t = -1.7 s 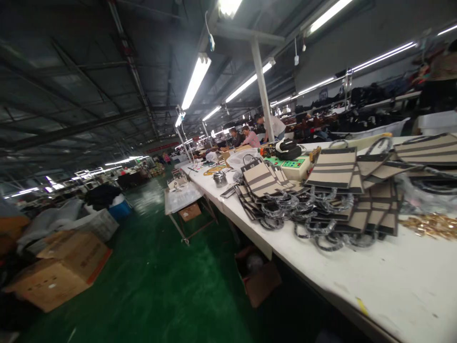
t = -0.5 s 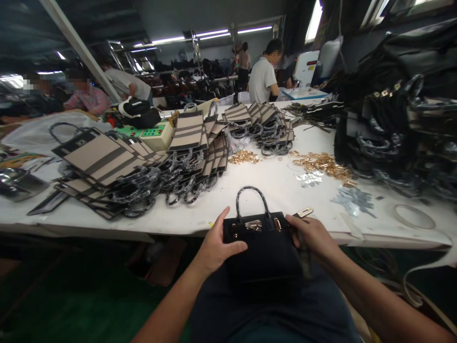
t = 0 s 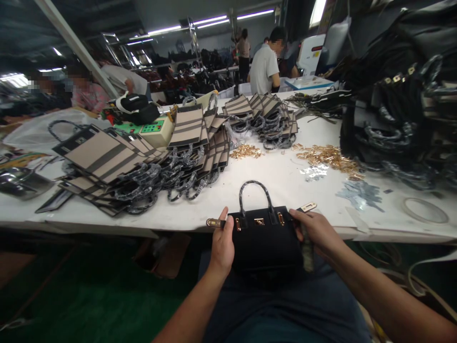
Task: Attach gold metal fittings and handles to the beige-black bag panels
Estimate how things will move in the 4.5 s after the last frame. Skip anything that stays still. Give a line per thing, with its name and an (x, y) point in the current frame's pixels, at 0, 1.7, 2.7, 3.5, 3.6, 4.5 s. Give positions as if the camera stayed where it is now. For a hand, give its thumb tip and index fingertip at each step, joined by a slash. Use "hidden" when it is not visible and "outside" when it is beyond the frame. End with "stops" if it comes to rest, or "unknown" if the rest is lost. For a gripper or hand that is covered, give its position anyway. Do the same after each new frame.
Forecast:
beige-black bag panel with handles: (264, 243) (360, 272) (304, 241) (311, 238) (311, 238) (306, 250)
slim hand tool: (307, 252) hidden hidden (267, 215) (271, 216) (255, 220)
left hand: (231, 217)/(228, 209) (276, 294)/(275, 216) (259, 228)/(262, 235) (262, 225)/(262, 234) (262, 224)/(261, 233) (260, 232)/(260, 237)
right hand: (289, 209)/(294, 226) (413, 219)/(400, 200) (273, 207)/(266, 207) (276, 197)/(280, 212) (259, 210)/(264, 224) (254, 203)/(266, 222)

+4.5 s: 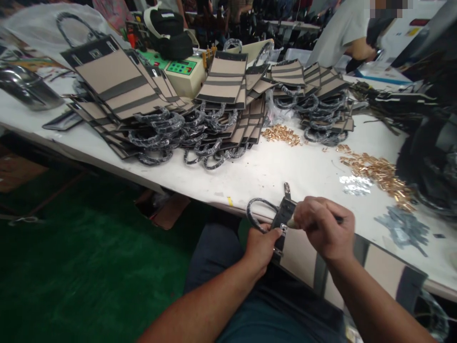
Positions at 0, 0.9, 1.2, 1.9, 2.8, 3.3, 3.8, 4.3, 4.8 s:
beige-black bag panel with handles: (343, 272) (358, 236) (356, 238) (348, 245) (345, 252) (334, 258) (338, 255) (316, 239) (339, 271)
small silver backing plate: hidden hidden hidden hidden hidden hidden (383, 206) (304, 213) (291, 200)
right hand: (312, 203)/(317, 230) (294, 211)/(287, 205) (294, 208)/(288, 203) unknown

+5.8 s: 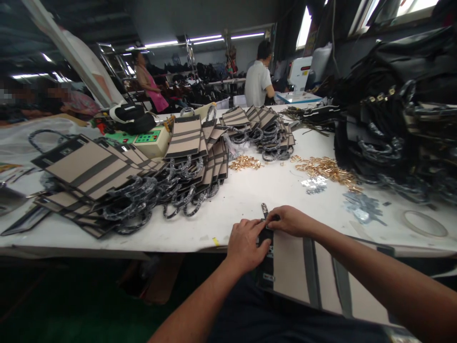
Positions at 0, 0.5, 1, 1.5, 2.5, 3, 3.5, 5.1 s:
beige-black bag panel with handles: (326, 276) (326, 276) (319, 273) (306, 229) (310, 227) (324, 227) (324, 262) (309, 255)
slim hand tool: hidden hidden hidden hidden hidden hidden (302, 212) (272, 202)
left hand: (268, 241)/(268, 221) (268, 238)/(268, 222) (264, 234)/(262, 218) (265, 235)/(261, 230) (265, 230)/(263, 224) (263, 225)/(257, 224) (265, 225)/(263, 226) (267, 225)/(261, 224)
right hand: (270, 225)/(266, 226) (271, 226)/(266, 226) (273, 226)/(268, 222) (270, 228)/(269, 226) (271, 228)/(263, 226) (271, 226)/(263, 223) (294, 192)/(290, 199) (277, 183)/(284, 201)

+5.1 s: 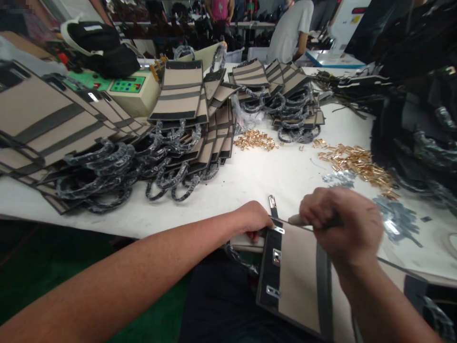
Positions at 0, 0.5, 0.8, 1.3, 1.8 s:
slim hand tool: (303, 220) (285, 224) (285, 215) (278, 225) (283, 227)
right hand: (323, 192)/(326, 222) (294, 194)/(301, 222) (269, 202)/(280, 228) (293, 203)/(300, 231) (294, 205)/(299, 231)

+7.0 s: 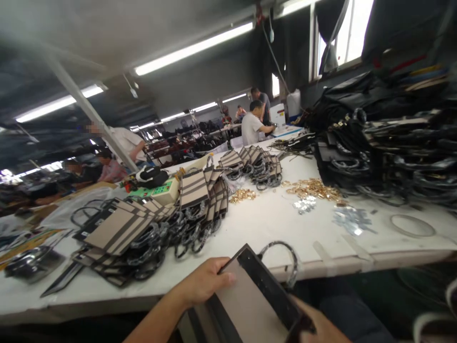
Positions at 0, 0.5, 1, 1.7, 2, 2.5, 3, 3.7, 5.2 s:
beige-black bag panel with handles: (228, 310) (253, 318) (252, 304) (247, 303) (250, 303) (250, 298) (252, 292) (252, 300) (246, 299)
left hand: (242, 281)/(246, 279) (263, 266)/(272, 285) (267, 257)/(271, 253) (273, 279)/(268, 257) (277, 279)/(269, 256) (279, 277)/(269, 253) (280, 277)/(270, 253) (281, 279)/(271, 254) (275, 278)/(268, 253)
right hand: (294, 325)/(276, 300) (306, 313)/(299, 316) (295, 278)/(300, 298) (293, 270)/(289, 260) (282, 261)/(276, 251) (283, 261)/(275, 250) (283, 264)/(275, 250) (290, 272)/(277, 251) unknown

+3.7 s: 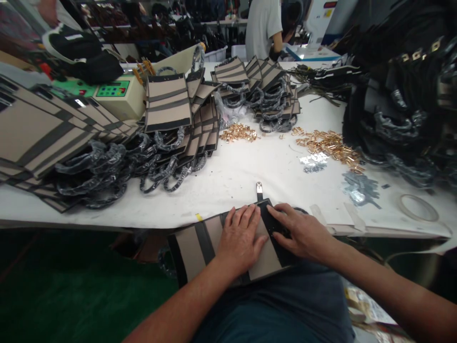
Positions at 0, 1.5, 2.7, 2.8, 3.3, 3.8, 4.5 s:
beige-black bag panel with handles: (228, 250) (222, 249) (221, 255) stops
left hand: (266, 236)/(261, 209) (258, 232)/(258, 209) (264, 238)/(258, 210) (264, 239)/(258, 210) (261, 231)/(258, 209) (258, 216)/(260, 209) (257, 214)/(261, 211)

